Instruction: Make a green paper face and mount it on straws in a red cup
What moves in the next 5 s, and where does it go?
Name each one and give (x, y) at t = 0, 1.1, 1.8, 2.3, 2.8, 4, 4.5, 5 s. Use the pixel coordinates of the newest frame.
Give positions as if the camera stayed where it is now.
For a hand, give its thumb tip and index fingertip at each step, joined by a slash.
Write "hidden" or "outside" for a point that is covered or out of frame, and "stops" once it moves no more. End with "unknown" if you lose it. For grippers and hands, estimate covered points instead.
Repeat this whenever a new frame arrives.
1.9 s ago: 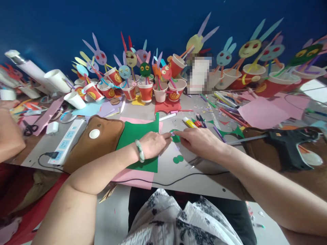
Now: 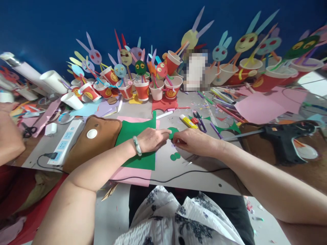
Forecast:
small lilac paper eye: (173, 142) (170, 141) (171, 141) (170, 136) (170, 133) stops
left hand: (165, 139)/(166, 139) (163, 138)/(165, 139) (170, 144)/(169, 141) (169, 138)/(168, 139) (169, 134)/(167, 137) (168, 134)/(166, 136) stops
right hand: (178, 142)/(175, 144) (174, 142)/(174, 145) (174, 140)/(177, 140) (174, 135)/(175, 136) (173, 134)/(173, 135) stops

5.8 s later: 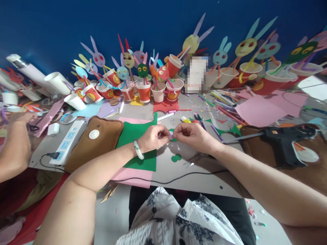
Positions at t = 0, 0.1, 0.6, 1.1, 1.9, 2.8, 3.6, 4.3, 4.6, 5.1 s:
small lilac paper eye: (171, 136) (171, 136) (171, 137) (172, 136) (178, 134) stops
left hand: (169, 138)/(168, 138) (169, 137)/(168, 138) (169, 138)/(168, 138) (171, 138)/(168, 138) (171, 143)/(171, 139) (171, 142)/(170, 139) (172, 144)/(175, 135) stops
right hand: (173, 135)/(176, 138) (173, 135)/(176, 138) (173, 137)/(175, 138) (174, 135)/(177, 137) (178, 132)/(183, 136) (180, 133)/(182, 135) (179, 133)/(181, 135) (180, 132)/(180, 131) (184, 135)/(178, 133) (186, 137)/(177, 134)

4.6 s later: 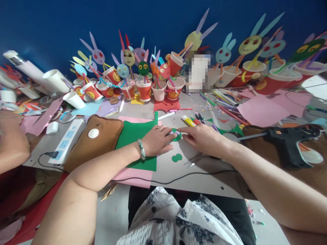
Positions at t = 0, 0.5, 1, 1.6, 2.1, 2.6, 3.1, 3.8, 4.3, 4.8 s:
left hand: (173, 146)/(176, 135) (173, 145)/(176, 135) (173, 140)/(172, 135) (170, 139)/(171, 136) (177, 135)/(172, 135) (177, 132)/(171, 136) (175, 134)/(173, 136) (171, 139)/(172, 138) (170, 139)/(171, 137) (173, 144)/(177, 134)
right hand: (185, 134)/(179, 133) (187, 137)/(177, 134) (186, 135)/(179, 131) (187, 137)/(178, 134) (175, 137)/(173, 135) (176, 133)/(176, 131) (178, 131)/(181, 133) (181, 131)/(182, 135) stops

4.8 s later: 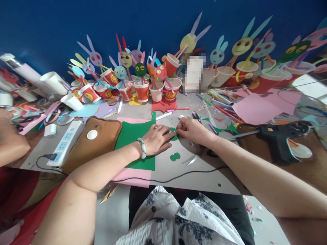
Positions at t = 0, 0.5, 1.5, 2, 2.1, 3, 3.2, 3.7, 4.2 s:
left hand: (171, 143)/(175, 133) (172, 144)/(175, 134) (171, 140)/(171, 135) (169, 136)/(169, 134) (168, 135)/(169, 134) (164, 133)/(169, 134) stops
right hand: (178, 131)/(180, 130) (182, 133)/(178, 130) (189, 141)/(180, 136) (186, 141)/(178, 137) (186, 138)/(178, 135) (185, 142)/(179, 139) (184, 138)/(179, 136) (183, 140)/(179, 137) unknown

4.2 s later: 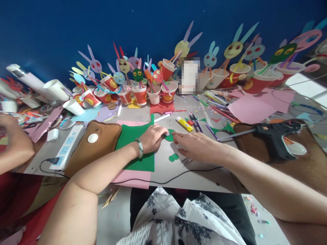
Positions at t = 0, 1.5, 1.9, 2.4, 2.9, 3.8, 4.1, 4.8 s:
left hand: (161, 136)/(168, 135) (160, 136)/(168, 136) (166, 138)/(170, 136) (169, 145)/(173, 138) (162, 138)/(168, 137) (167, 144)/(171, 138) stops

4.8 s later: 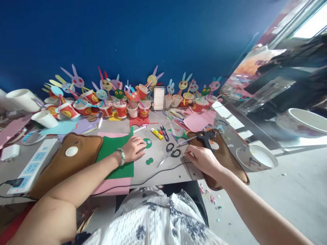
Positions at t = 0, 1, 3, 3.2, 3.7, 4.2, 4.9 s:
white marker pen: hidden (181, 112) hidden (182, 139) (159, 146) (162, 143) (152, 148)
left hand: (145, 151)/(147, 147) (146, 154)/(149, 149) (147, 157)/(140, 168) (149, 163)/(143, 168) (148, 164)/(145, 161) (148, 163)/(146, 161) (149, 163)/(147, 160)
right hand: (188, 151)/(188, 153) (182, 112)/(183, 114) unknown

